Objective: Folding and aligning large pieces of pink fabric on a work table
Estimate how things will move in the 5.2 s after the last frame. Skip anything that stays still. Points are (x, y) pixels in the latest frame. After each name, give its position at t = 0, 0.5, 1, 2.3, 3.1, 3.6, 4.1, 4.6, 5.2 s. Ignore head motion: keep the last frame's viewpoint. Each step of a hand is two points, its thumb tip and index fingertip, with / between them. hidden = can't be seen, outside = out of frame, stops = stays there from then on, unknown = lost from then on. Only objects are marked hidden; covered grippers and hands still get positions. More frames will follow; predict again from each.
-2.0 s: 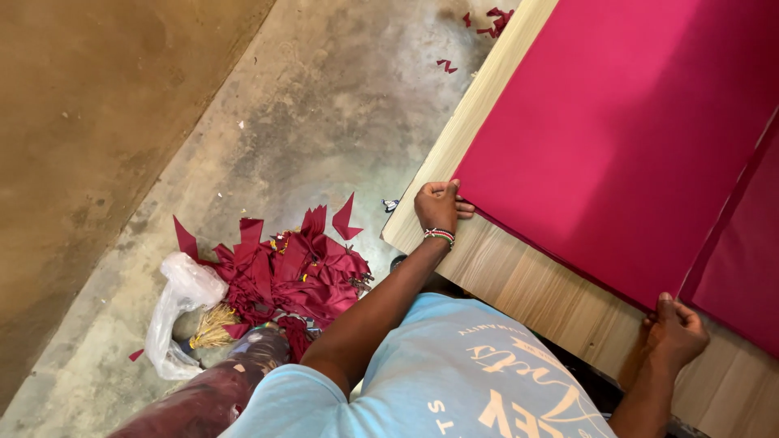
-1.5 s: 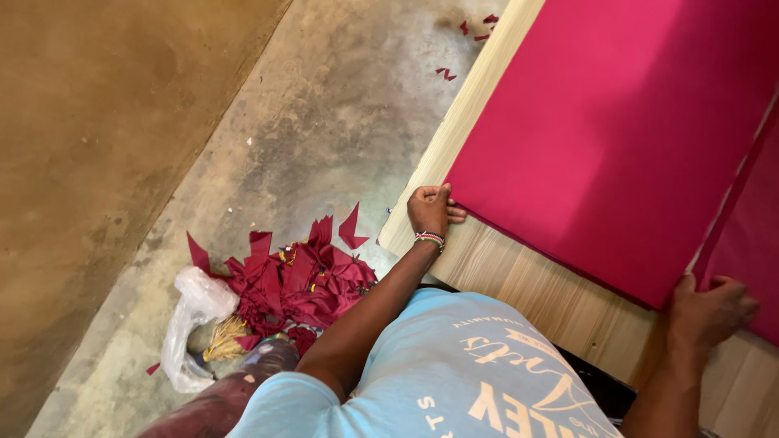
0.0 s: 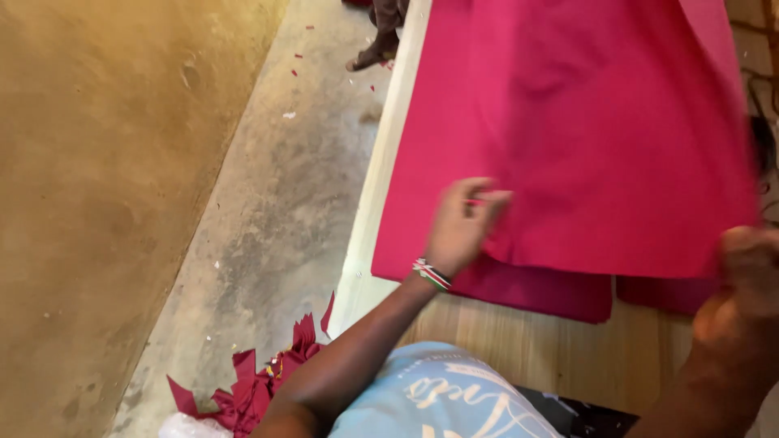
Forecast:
pink fabric panel: (609, 134) (534, 71) (505, 143) (491, 176) (480, 178) (502, 178) (502, 178) (502, 178) hidden
pink fabric panel: (663, 292) (663, 292) (663, 292) (663, 292) (663, 292) (648, 168) (649, 171) (390, 134) (431, 173)
left hand: (503, 199)/(492, 182) (522, 140)/(504, 157) (402, 217)/(395, 230) (391, 259)/(393, 261) (383, 260)/(376, 268) (379, 267)/(377, 269) (369, 259)/(368, 257) (496, 219)/(477, 235) (393, 244)/(393, 246)
right hand: (723, 227)/(754, 211) (558, 191)/(604, 168) (624, 301)/(653, 276) (641, 307)/(652, 311) (632, 311)/(634, 307) (649, 292)/(657, 291) (669, 277)/(677, 280) (494, 243)/(496, 244) (646, 297)/(647, 305)

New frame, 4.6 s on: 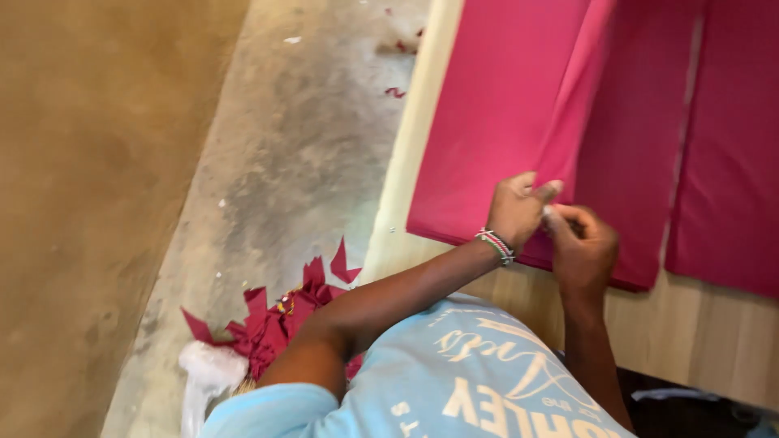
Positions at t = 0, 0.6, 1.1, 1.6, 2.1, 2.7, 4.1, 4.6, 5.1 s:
pink fabric panel: (578, 91) (526, 133) (500, 142) (503, 141) (455, 139) (515, 103) stops
pink fabric panel: (736, 152) (736, 152) (736, 152) (736, 152) (640, 210) (736, 111) (675, 28) (557, 105) (527, 135)
left hand: (556, 185)/(533, 201) (427, 202)/(427, 204) (423, 219)/(420, 224) (421, 218)/(416, 227) (419, 218)/(413, 225) (405, 210)/(404, 207) outside (414, 140)/(416, 138) (447, 207)/(443, 210)
right hand: (551, 211)/(552, 212) (686, 272)/(686, 280) (659, 275)/(664, 283) (658, 275)/(664, 285) (675, 258)/(705, 259) (725, 243)/(734, 252) (661, 115)/(651, 77) (700, 234)/(700, 241) (735, 266)/(752, 273)

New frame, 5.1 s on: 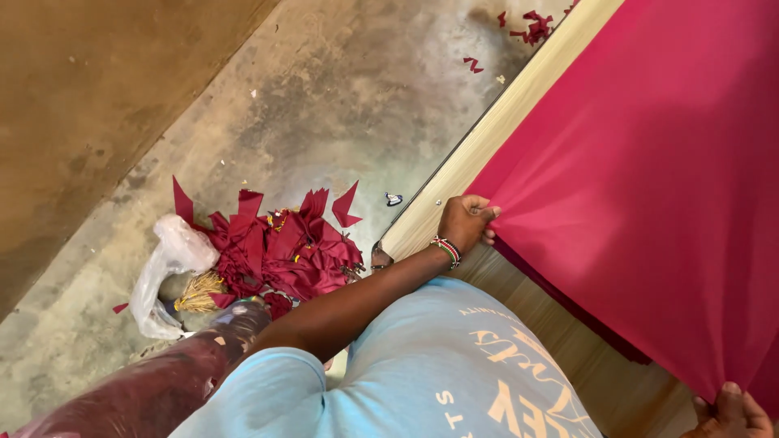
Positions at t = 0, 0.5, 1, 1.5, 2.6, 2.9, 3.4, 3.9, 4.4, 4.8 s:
pink fabric panel: (651, 183) (645, 183) (632, 175) (641, 180) (664, 173) (664, 173) hidden hidden hidden hidden
pink fabric panel: (746, 328) (746, 328) (746, 328) (746, 328) outside (695, 135) (680, 189) (643, 179) (640, 176) (647, 175)
left hand: (500, 209)/(493, 210) (482, 207)/(477, 209) (475, 203)/(467, 209) (468, 203)/(455, 206) (589, 234)/(584, 226) (611, 212)/(603, 213) (486, 193)/(481, 202) (468, 206)/(462, 210) (467, 204)/(456, 208) (466, 205)/(454, 208)
right hand: (737, 385)/(746, 396) (700, 374)/(699, 382) (659, 355)/(656, 365) (682, 344)/(697, 359) (720, 308)/(726, 310) (625, 250)/(636, 251) (689, 362)/(687, 368) (654, 349)/(652, 363) (650, 348)/(647, 365) (677, 345)/(703, 359)

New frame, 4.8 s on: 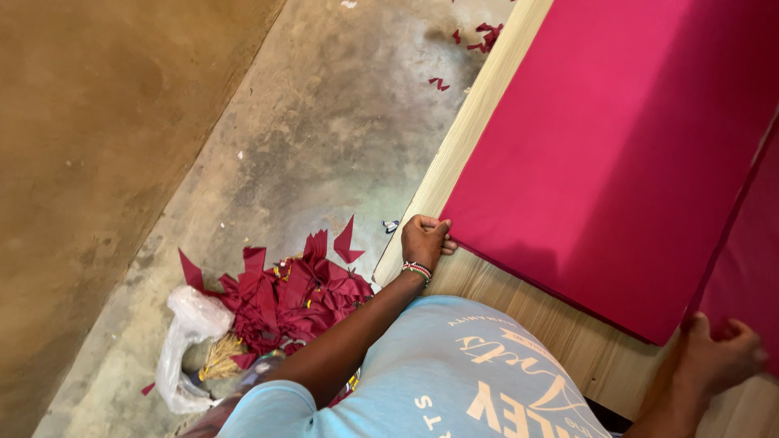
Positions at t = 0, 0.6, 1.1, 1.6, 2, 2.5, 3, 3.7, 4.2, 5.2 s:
pink fabric panel: (609, 158) (621, 147) (621, 147) (621, 147) (621, 147) (621, 147) hidden hidden hidden hidden
pink fabric panel: (749, 262) outside outside outside outside (751, 65) (670, 151) (619, 165) (602, 167) (614, 162)
left hand: (449, 220)/(438, 225) (432, 222)/(428, 222) (573, 208)/(573, 206) (581, 188)/(562, 156) outside (621, 112)/(624, 125) (491, 220)/(491, 221) (468, 218)/(466, 218) (458, 215)/(457, 219) (452, 218)/(441, 223)
right hand: (699, 316)/(729, 326) (724, 316)/(736, 327) (771, 292)/outside outside (719, 256)/(705, 239) (718, 218)/(699, 211) (728, 363)/(743, 349) (733, 351)/(735, 355) (701, 346)/(697, 351) (697, 309)/(722, 314)

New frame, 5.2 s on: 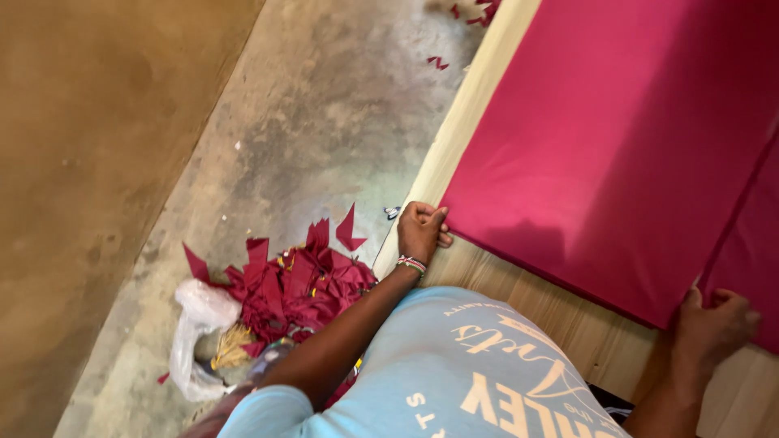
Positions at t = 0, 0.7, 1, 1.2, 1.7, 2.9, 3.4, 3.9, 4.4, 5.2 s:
pink fabric panel: (609, 152) (653, 134) (653, 134) (653, 134) (653, 134) hidden hidden hidden hidden hidden
pink fabric panel: (749, 237) outside outside outside (636, 103) (628, 148) (624, 145) (678, 135) (746, 113) (746, 113)
left hand: (446, 208)/(435, 214) (418, 203)/(417, 208) (408, 178)/(413, 183) (498, 181)/(501, 180) (490, 156)/(497, 158) (442, 202)/(440, 210) (441, 204)/(435, 212) (440, 204)/(432, 212) (419, 197)/(419, 204) (558, 166)/(526, 177)
right hand: (695, 292)/(721, 297) (727, 297)/(735, 306) outside (721, 256)/(723, 256) (658, 236)/(667, 240) (673, 304)/(677, 309) (667, 304)/(673, 311) (690, 297)/(705, 299) (746, 300)/(751, 307) outside

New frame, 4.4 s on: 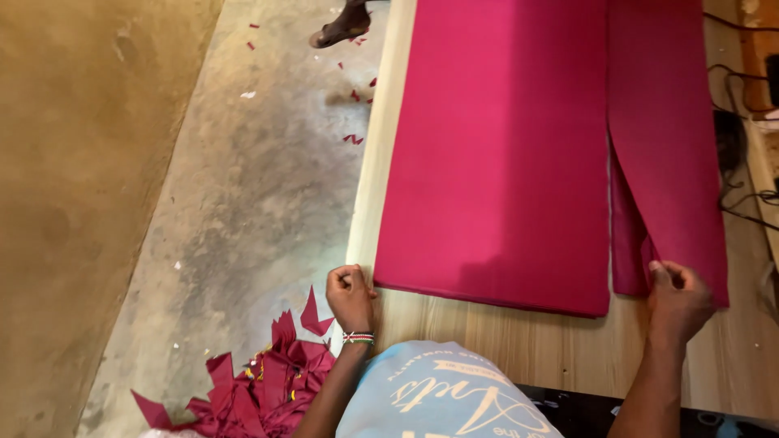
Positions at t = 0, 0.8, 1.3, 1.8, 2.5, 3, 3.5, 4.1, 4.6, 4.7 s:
pink fabric panel: (669, 140) (575, 162) (660, 105) (523, 102) (504, 172) (496, 182) (496, 172) (498, 172) (512, 166) (512, 166)
pink fabric panel: (627, 243) (627, 243) (627, 243) (627, 243) (627, 243) (627, 243) (627, 243) (627, 243) (681, 176) (676, 179)
left hand: (356, 267)/(358, 273) (457, 206)/(434, 222) (652, 125)/(650, 141) (420, 151)/(445, 134) (421, 254)/(416, 261) (405, 263)/(402, 267) (393, 264)/(392, 266) (388, 266)/(380, 273) (380, 276)/(375, 277) (379, 278)/(375, 277)
right hand: (656, 265)/(663, 269) (678, 241)/(688, 253) (615, 243)/(591, 237) (601, 203)/(608, 185) (680, 282)/(674, 308) (672, 288)/(671, 297) (638, 298)/(642, 307) (628, 294)/(630, 298) (634, 277)/(639, 276) (637, 277)/(646, 276)

